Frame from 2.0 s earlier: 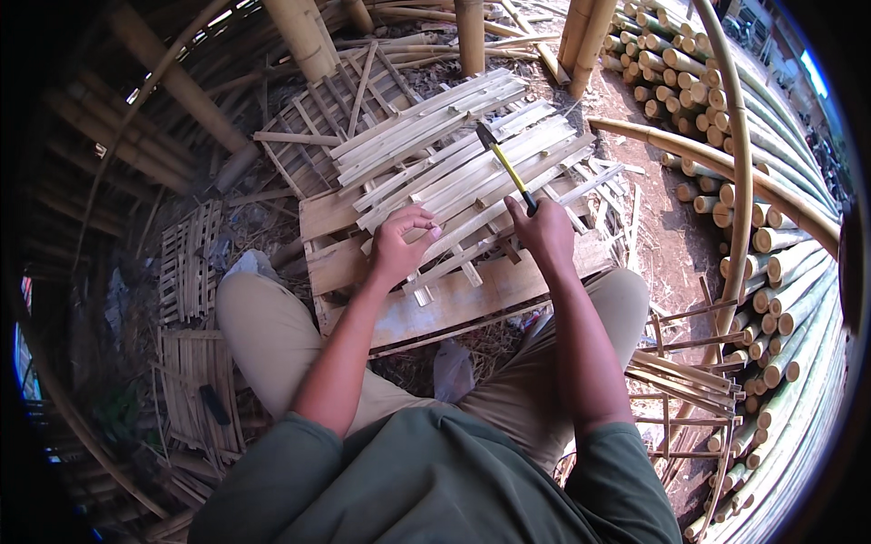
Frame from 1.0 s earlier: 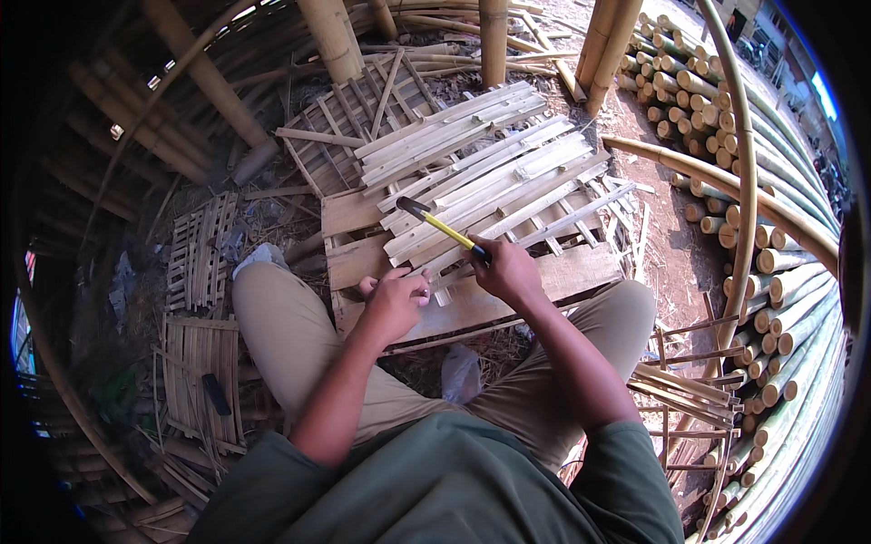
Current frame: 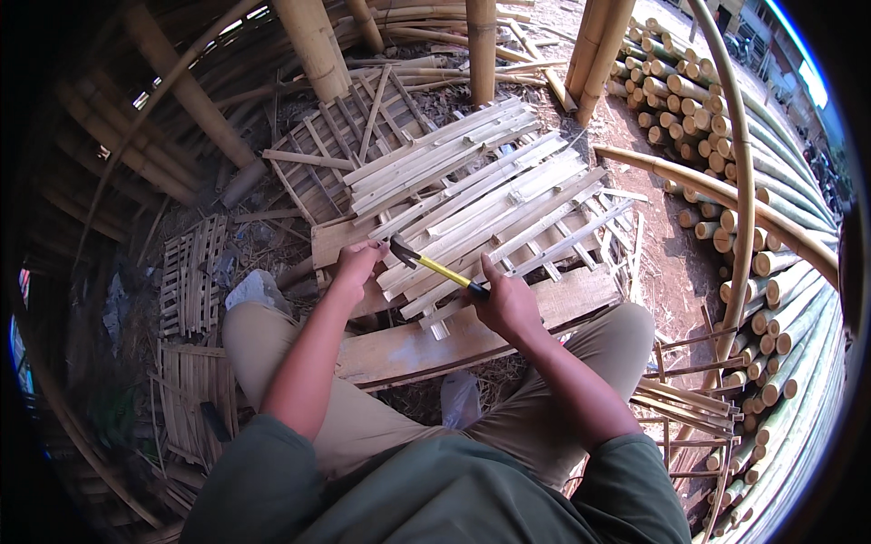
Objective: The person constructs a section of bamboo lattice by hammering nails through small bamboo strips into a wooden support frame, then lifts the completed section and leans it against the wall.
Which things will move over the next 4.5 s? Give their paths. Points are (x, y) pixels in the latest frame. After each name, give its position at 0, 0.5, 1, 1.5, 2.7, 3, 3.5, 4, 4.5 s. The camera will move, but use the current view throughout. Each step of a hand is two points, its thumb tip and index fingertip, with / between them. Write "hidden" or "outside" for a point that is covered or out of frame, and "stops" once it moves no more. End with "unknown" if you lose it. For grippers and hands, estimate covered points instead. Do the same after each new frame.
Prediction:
claw hammer with yellow and black handle: (437, 268) (538, 199) (556, 203) (566, 192) (550, 187) (549, 189) (584, 179) (548, 204) (563, 177)
pale bamboo slat lattice panel: (476, 212) (476, 212) (483, 210) (482, 208) (452, 222) (458, 219) (456, 216) (457, 216) (461, 209)
left hand: (384, 248)/(387, 247) (395, 247)/(395, 245) (402, 244)/(401, 244) (409, 236)/(406, 239) (432, 295)/(428, 292) (439, 307)/(435, 302) (438, 312)/(435, 307) (414, 303)/(413, 297) (483, 305)/(473, 302)
right hand: (473, 295)/(486, 254) (552, 240)/(559, 248) (562, 233)/(569, 247) (566, 231)/(573, 241) (559, 203)/(569, 205) (560, 213)/(568, 214) (585, 204)/(601, 217) (557, 245)/(574, 247) (555, 232)/(563, 237)

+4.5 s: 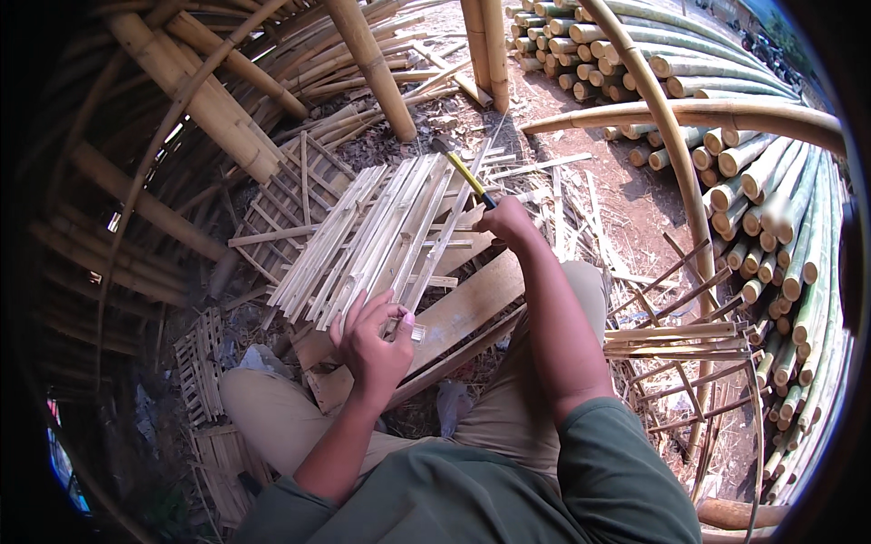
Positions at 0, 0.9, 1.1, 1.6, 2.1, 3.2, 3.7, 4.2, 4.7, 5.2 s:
claw hammer with yellow and black handle: (465, 173) (493, 165) (499, 166) (484, 179) (492, 187) (488, 248) (474, 234) (488, 209) (496, 196) (497, 174)
left hand: (407, 316)/(398, 316) (398, 284)/(391, 290) (413, 238)/(405, 244) (441, 240)/(438, 224) (461, 244)/(458, 236) (436, 234)/(427, 221) (432, 233)/(420, 216) (434, 236)/(419, 217) (431, 232)/(423, 223) (417, 222)/(414, 222)
right hand: (477, 226)/(489, 227) (470, 216)/(477, 212) (472, 216)/(481, 213) (481, 234)/(488, 233) (501, 231)/(511, 238) (501, 288)/(515, 297) (480, 272)/(494, 284) (482, 250)/(493, 254) (483, 241)/(493, 241) (471, 216)/(483, 220)

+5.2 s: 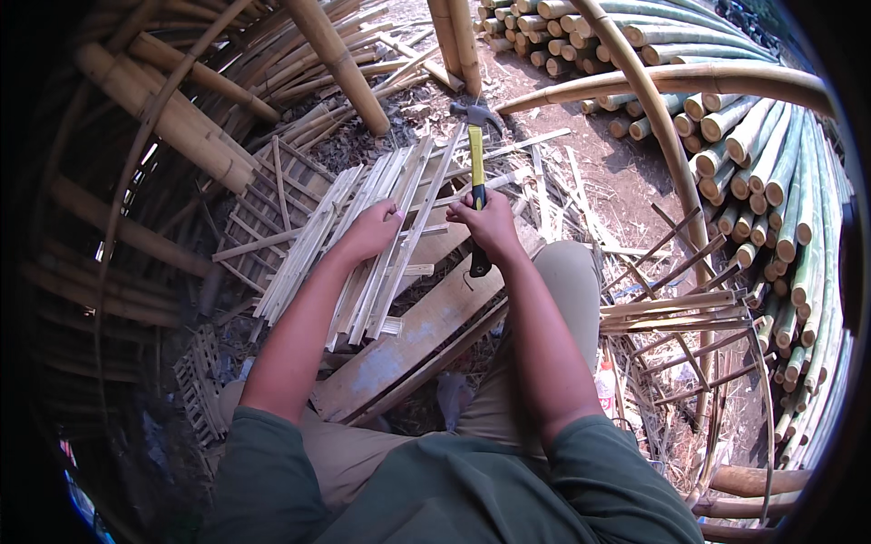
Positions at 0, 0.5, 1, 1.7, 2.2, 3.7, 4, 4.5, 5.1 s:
claw hammer with yellow and black handle: (476, 158) (476, 153) (476, 144) (487, 163) (493, 172) (490, 161) (486, 161) (492, 126) (469, 131)
pale bamboo slat lattice panel: (355, 241) (356, 238) (356, 233) (364, 248) (373, 242) (376, 239) (375, 241) (395, 237) (394, 236)
left hand: (400, 215)/(397, 216) (397, 216)/(392, 223) (410, 210)/(403, 211) (261, 271)/(260, 274) (286, 273)/(283, 275) (287, 274)/(287, 273) (280, 270)/(284, 273) (309, 298)/(316, 299) (305, 291)/(309, 298)
right hand: (454, 204)/(467, 207) (442, 195)/(461, 199) (449, 194)/(468, 191) (470, 209)/(481, 199) (481, 213)/(492, 207) (480, 202)/(489, 198) (480, 201)/(485, 198) (487, 167)/(495, 159) (493, 157)/(491, 156)

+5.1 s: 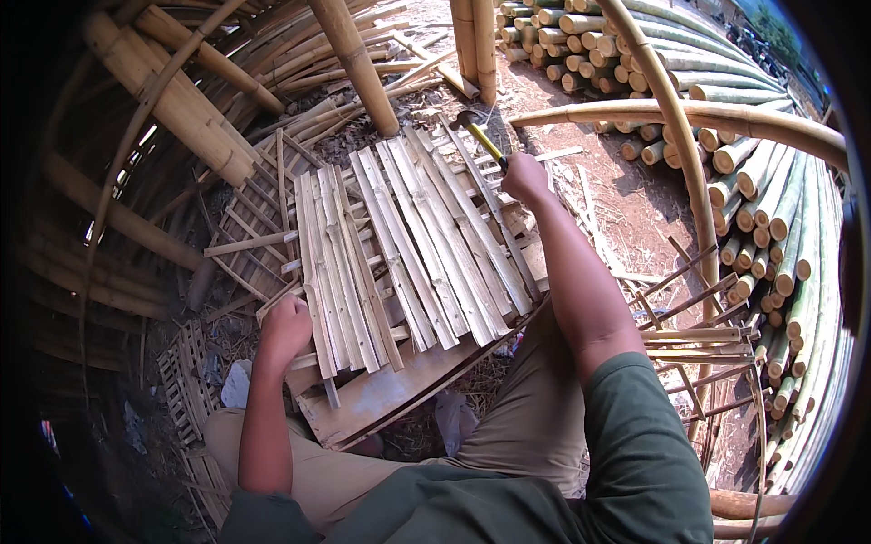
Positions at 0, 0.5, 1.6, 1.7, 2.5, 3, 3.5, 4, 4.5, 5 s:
claw hammer with yellow and black handle: (487, 144) (498, 146) (578, 155) (524, 191) (528, 195) (528, 188) (527, 164) (494, 157) (500, 141) (488, 154)
left hand: (302, 304)/(305, 310) (423, 215)/(413, 205) (425, 221)/(416, 213) (425, 221)/(417, 213) (425, 220)/(416, 211) (424, 220)/(415, 210) (424, 218)/(415, 206) (423, 212)/(411, 200) (420, 214)/(407, 199) (421, 219)/(407, 201)
right hand: (509, 174)/(507, 172) (504, 177)/(520, 185) (564, 177)/(574, 188) (551, 197)/(567, 206) (552, 198)/(569, 210) (547, 196)/(566, 205) (542, 184)/(559, 206) (487, 187)/(505, 195) (483, 187)/(499, 186) (482, 196)/(504, 194)

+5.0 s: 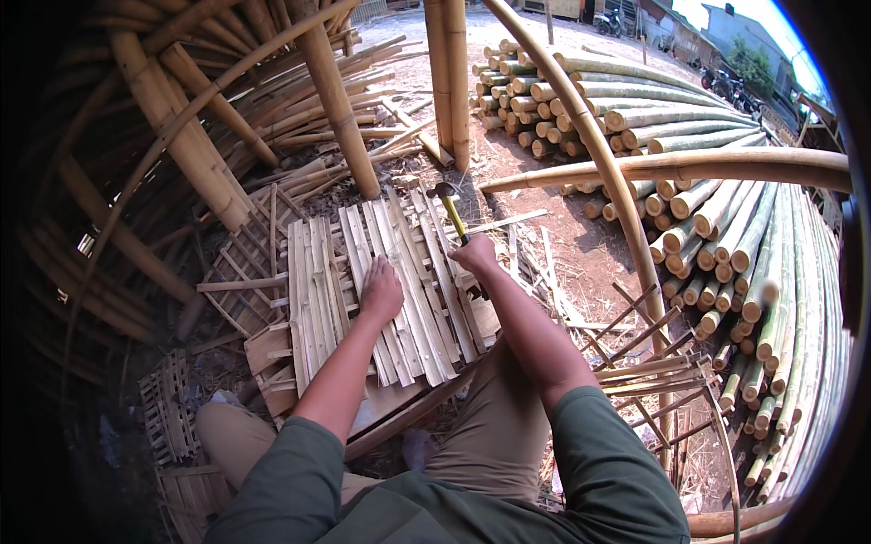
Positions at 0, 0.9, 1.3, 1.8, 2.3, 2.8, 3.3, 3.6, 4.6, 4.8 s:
claw hammer with yellow and black handle: (455, 219) (459, 244) (451, 247) (451, 237) (438, 234) (425, 241) (422, 239) (416, 247) stops
pale bamboo slat lattice panel: (378, 292) (371, 297) (371, 298) (372, 297) (356, 300) (353, 310) stops
left hand: (395, 274)/(384, 258) (301, 335)/(301, 337) (309, 335)/(311, 336) (304, 333)/(311, 335) (289, 337)/(299, 338) (297, 352)/(307, 351) (312, 363)/(310, 363) stops
right hand: (448, 255)/(469, 254) (458, 279)/(478, 273) (456, 284)/(475, 277) (448, 277)/(468, 279) (436, 275)/(450, 277) (425, 280)/(445, 280) stops

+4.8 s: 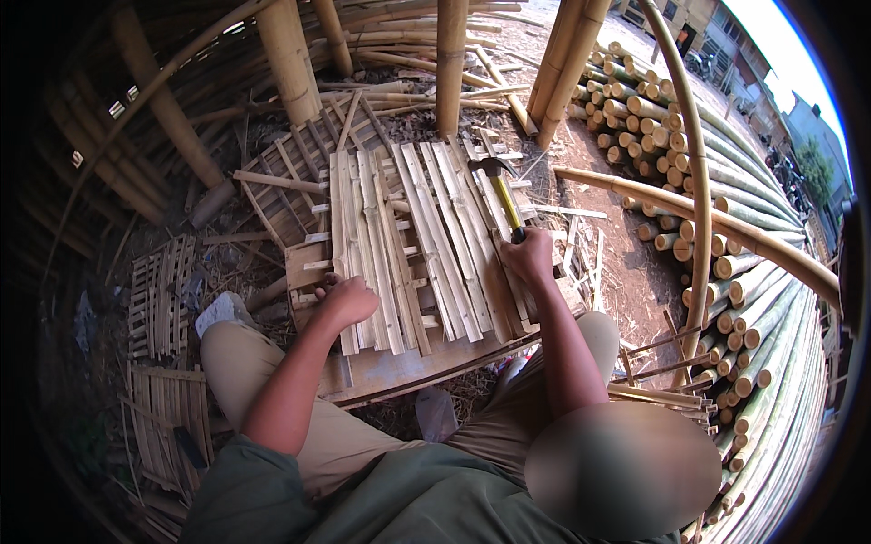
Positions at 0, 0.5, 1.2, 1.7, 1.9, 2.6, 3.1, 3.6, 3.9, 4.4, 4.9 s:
claw hammer with yellow and black handle: (505, 201) (508, 199) (506, 205) (519, 198) (512, 204) (513, 213) (514, 219) (515, 216) (513, 210) (525, 191) (533, 185)
pale bamboo slat lattice panel: (423, 246) (423, 246) (423, 246) (423, 246) (423, 246) (425, 241) (427, 243) (423, 242) (423, 242) (433, 236) (451, 246)
left hand: (364, 292)/(358, 290) (364, 291)/(358, 289) (363, 294)/(359, 290) (367, 297)/(356, 288) (368, 300)/(358, 291) (499, 280)/(493, 274) (375, 248)/(369, 246) (332, 271)/(325, 267) (330, 267)/(328, 266) (340, 265)/(349, 268) (385, 294)/(390, 295)
right hand: (506, 241)/(518, 248) (506, 243)/(520, 248) (504, 247)/(520, 248) (512, 247)/(519, 243) (514, 250)/(521, 246) (505, 251)/(534, 247) (506, 250)/(528, 251) (507, 250)/(528, 254) (506, 248)/(527, 252) (521, 231)/(542, 233) (535, 224)/(555, 219)

